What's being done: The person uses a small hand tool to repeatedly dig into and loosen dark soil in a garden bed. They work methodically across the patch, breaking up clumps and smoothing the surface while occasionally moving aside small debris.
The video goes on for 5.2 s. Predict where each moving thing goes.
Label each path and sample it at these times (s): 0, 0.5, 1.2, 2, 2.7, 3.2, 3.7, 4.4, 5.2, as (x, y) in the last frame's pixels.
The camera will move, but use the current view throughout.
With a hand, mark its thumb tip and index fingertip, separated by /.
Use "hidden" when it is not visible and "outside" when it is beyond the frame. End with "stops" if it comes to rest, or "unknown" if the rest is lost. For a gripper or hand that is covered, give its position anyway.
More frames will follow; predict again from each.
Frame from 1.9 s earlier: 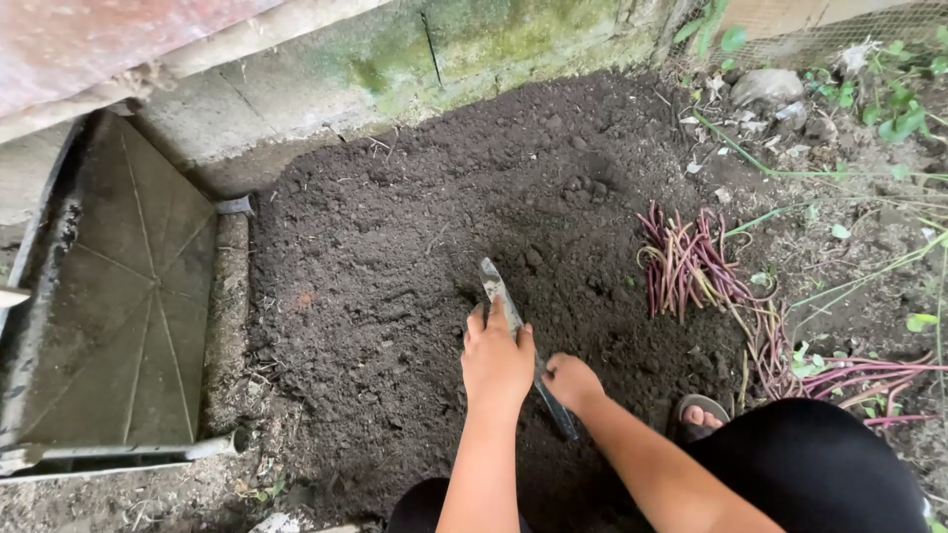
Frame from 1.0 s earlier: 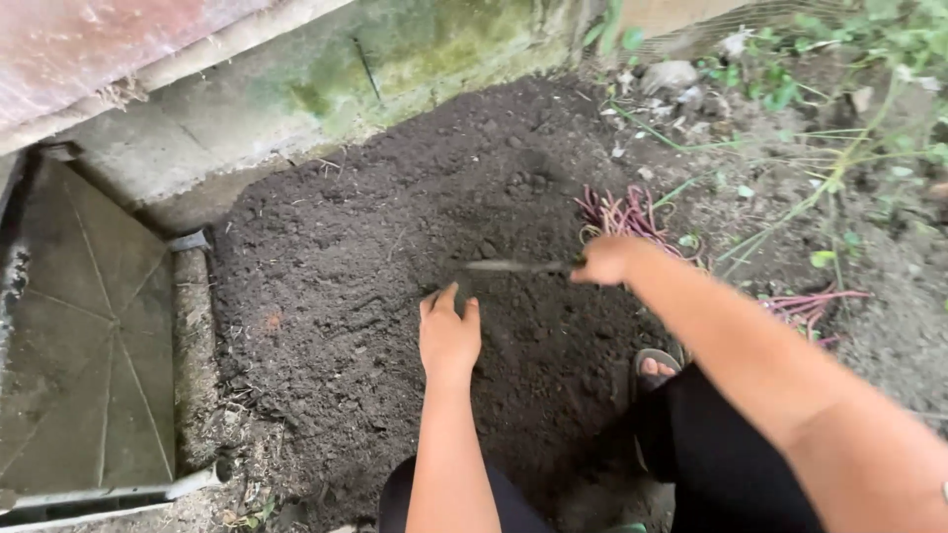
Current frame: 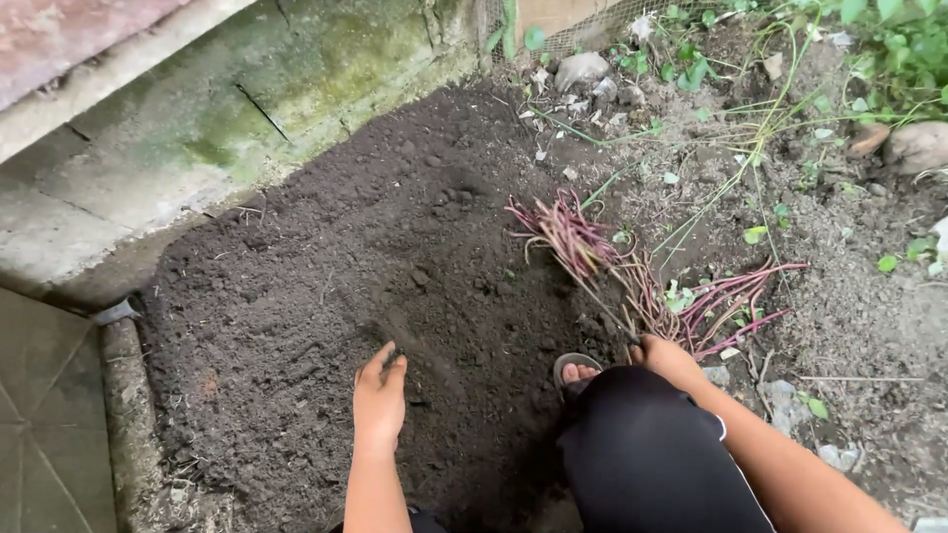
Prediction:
machete with black handle: (610, 318) (622, 308) (665, 354) (653, 333) (579, 248) (562, 278) (593, 244) (627, 252) (623, 241)
left hand: (398, 355)/(392, 341) (414, 360)/(410, 344) (417, 363)/(414, 347) (498, 335)/(478, 310) (479, 311)/(478, 305) (488, 282)/(479, 275) (492, 322)/(472, 307) (564, 343)/(554, 308) (523, 340)/(494, 300)
right hand: (636, 348)/(644, 360) (650, 339)/(658, 351) (698, 380)/(691, 378) (683, 364)/(690, 374) (561, 244)/(570, 235) (552, 289)/(554, 273) (593, 238)/(588, 226) (653, 247)/(653, 234) (656, 253)/(648, 243)

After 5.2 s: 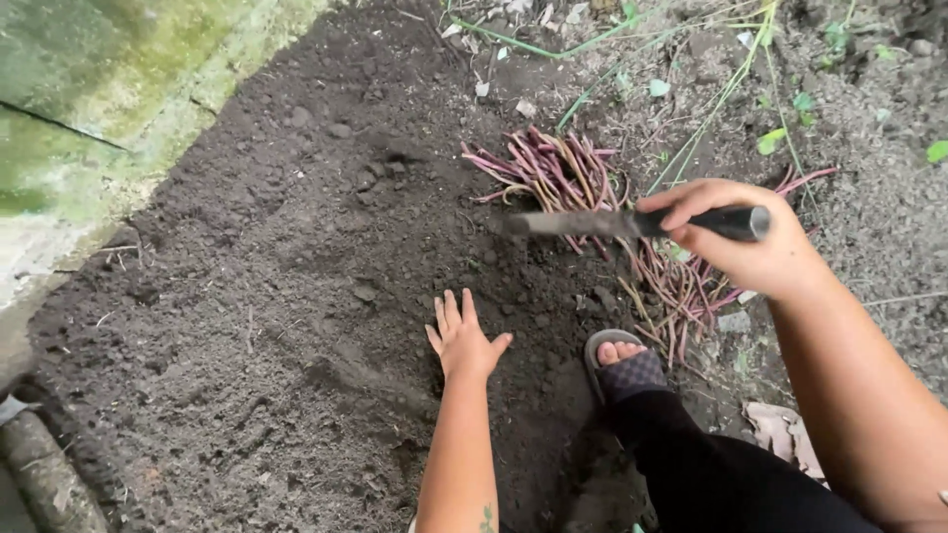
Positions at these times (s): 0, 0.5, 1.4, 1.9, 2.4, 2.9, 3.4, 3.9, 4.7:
machete with black handle: (622, 224) (562, 263) (623, 201) (605, 246) (646, 238) (640, 268) (578, 265) (505, 269) (563, 263)
left hand: (508, 333)/(464, 290) (526, 324)/(484, 275) (519, 343)/(485, 288) (526, 332)/(481, 279) (513, 352)/(490, 307) (528, 326)/(482, 271) (515, 308)/(462, 251) (507, 350)/(487, 312) (500, 348)/(439, 300)
right hand: (671, 233)/(660, 225) (569, 286)/(557, 289) (658, 197)/(646, 194) (629, 253)/(616, 257) (701, 212)/(686, 217) (688, 240)/(680, 243) (595, 265)/(582, 266) (495, 264)/(481, 269) (579, 249)/(584, 267)

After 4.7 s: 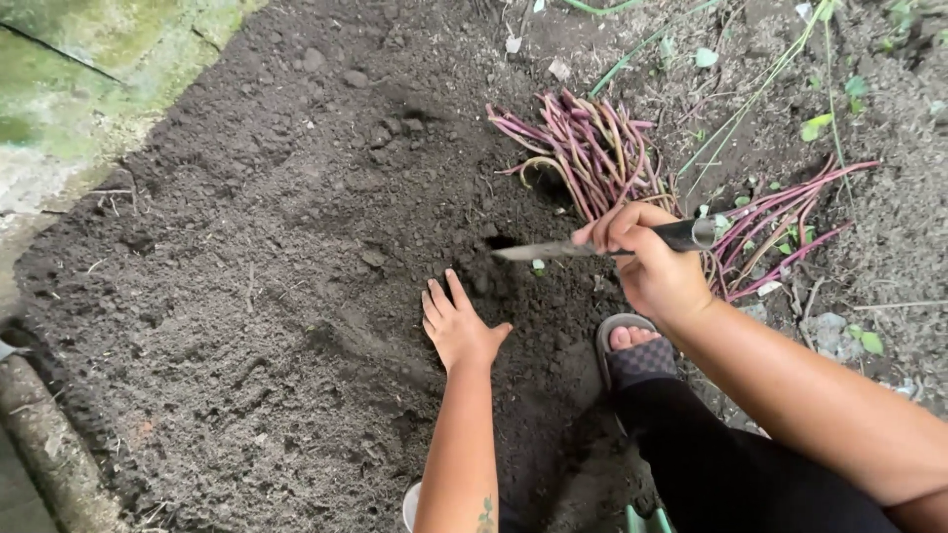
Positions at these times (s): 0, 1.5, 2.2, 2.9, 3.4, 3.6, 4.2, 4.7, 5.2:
machete with black handle: (592, 246) (630, 210) (679, 212) (723, 211) (744, 194) (732, 239) (702, 223) (665, 181) (700, 203)
bunch of purple stem cuttings: (588, 150) (588, 150) (588, 150) (593, 144) (594, 143) (594, 143) (594, 143) (597, 125) (601, 136)
left hand: (507, 328)/(448, 275) (532, 331)/(542, 285) (511, 320)/(530, 289) (507, 320)/(530, 289) (492, 322)/(531, 289) (488, 328)/(531, 291) (514, 321)/(527, 291) (508, 322)/(526, 300) (515, 248)/(510, 243)
right hand: (612, 232)/(614, 252) (640, 179)/(629, 211) (694, 200)/(689, 230) (782, 176)/(762, 207) (828, 136)/(816, 165) (815, 212)/(805, 231) (752, 202)/(749, 231) (693, 181)/(698, 215) (758, 170)/(743, 207)

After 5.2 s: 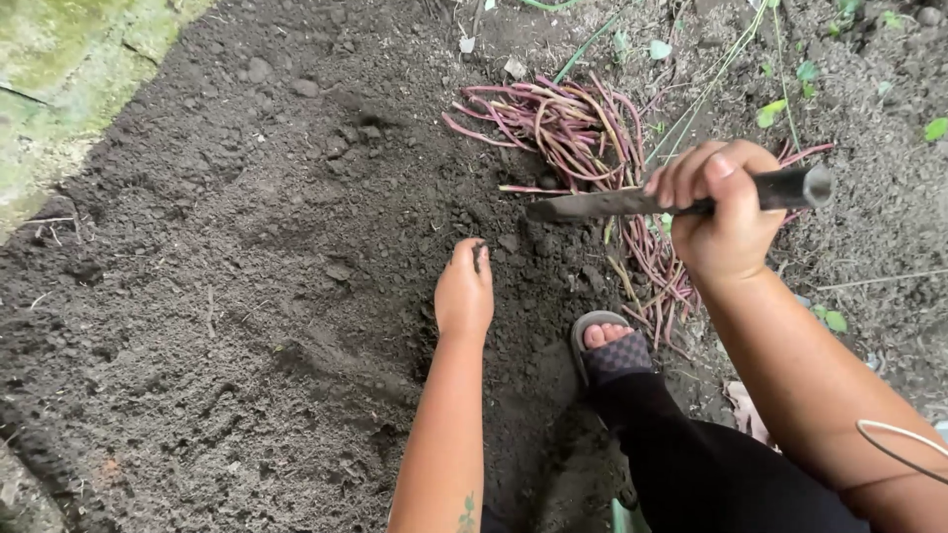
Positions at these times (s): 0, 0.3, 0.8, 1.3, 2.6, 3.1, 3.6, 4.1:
machete with black handle: (659, 198) (593, 229) (676, 202) (647, 247) (677, 202) (652, 242) (653, 226) (645, 219)
left hand: (484, 251)/(479, 246) (505, 297)/(488, 254) (516, 331)/(482, 272) (525, 316)/(483, 252) (508, 329)/(465, 280) (515, 323)/(471, 273) (508, 302)/(488, 255) (484, 343)/(423, 291)
right hand: (713, 162)/(700, 201) (577, 239)/(595, 263) (732, 140)/(726, 186) (712, 209)/(701, 229) (733, 133)/(727, 169) (710, 189)/(701, 218) (701, 176)/(692, 219) (717, 154)/(702, 194)

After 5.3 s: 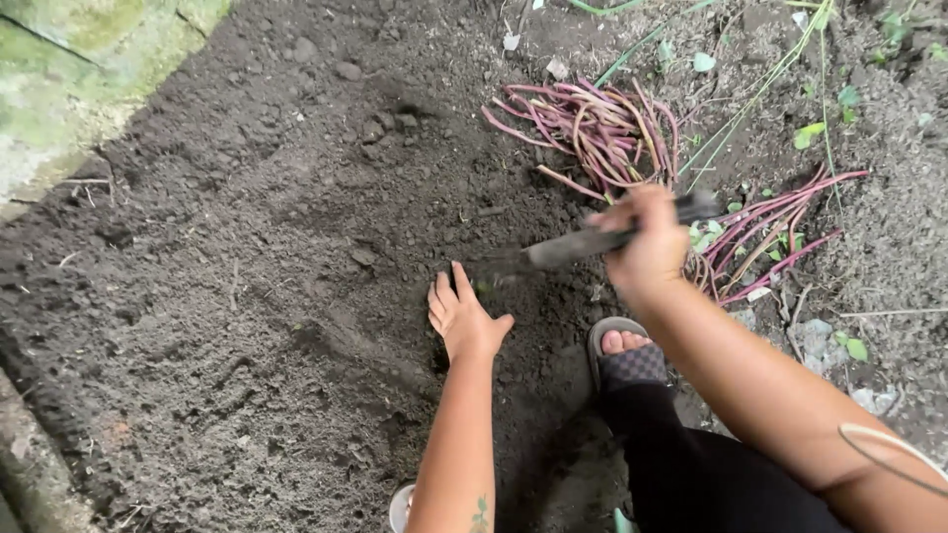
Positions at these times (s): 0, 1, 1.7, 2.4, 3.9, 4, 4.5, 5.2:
machete with black handle: (600, 240) (585, 180) (585, 249) (568, 261) (611, 201) (595, 208) (528, 227) (519, 291)
left hand: (508, 317)/(454, 266) (489, 328)/(432, 273) (523, 303)/(473, 261) (463, 270)/(467, 279) (497, 301)/(486, 276) (499, 270)/(482, 243) (522, 333)/(474, 288) (503, 342)/(445, 301)
right hand: (636, 187)/(635, 207) (605, 124)/(606, 152) (601, 207)/(603, 238) (572, 214)/(571, 251) (636, 165)/(626, 201) (623, 173)/(612, 210) (509, 212)/(508, 232) (492, 288)/(513, 313)

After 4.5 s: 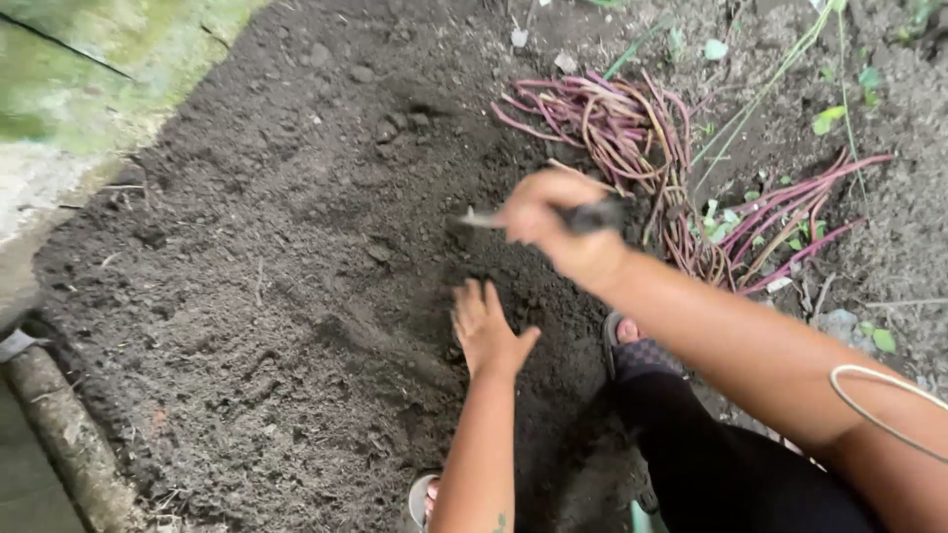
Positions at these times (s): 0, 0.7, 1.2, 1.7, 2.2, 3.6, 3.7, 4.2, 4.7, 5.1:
machete with black handle: (533, 219) (527, 282) (540, 276) (547, 244) (475, 339) (521, 377) (515, 348) (606, 220) (621, 228) (737, 192)
left hand: (535, 326)/(488, 283) (517, 335)/(459, 295) (469, 310)/(473, 286) (447, 295)/(428, 279) (468, 320)/(426, 296) (482, 328)/(447, 297) (480, 329)/(448, 301) (545, 349)/(530, 291) (503, 270)/(493, 247) (493, 283)/(468, 258)
right hand: (514, 205)/(515, 225) (500, 279)/(521, 303) (517, 256)/(533, 288) (591, 184)/(592, 240) (458, 391)/(486, 390) (527, 457)/(522, 451) (491, 410)/(502, 403) (676, 157)/(631, 175) (681, 193)/(660, 192) (879, 139)/(834, 168)

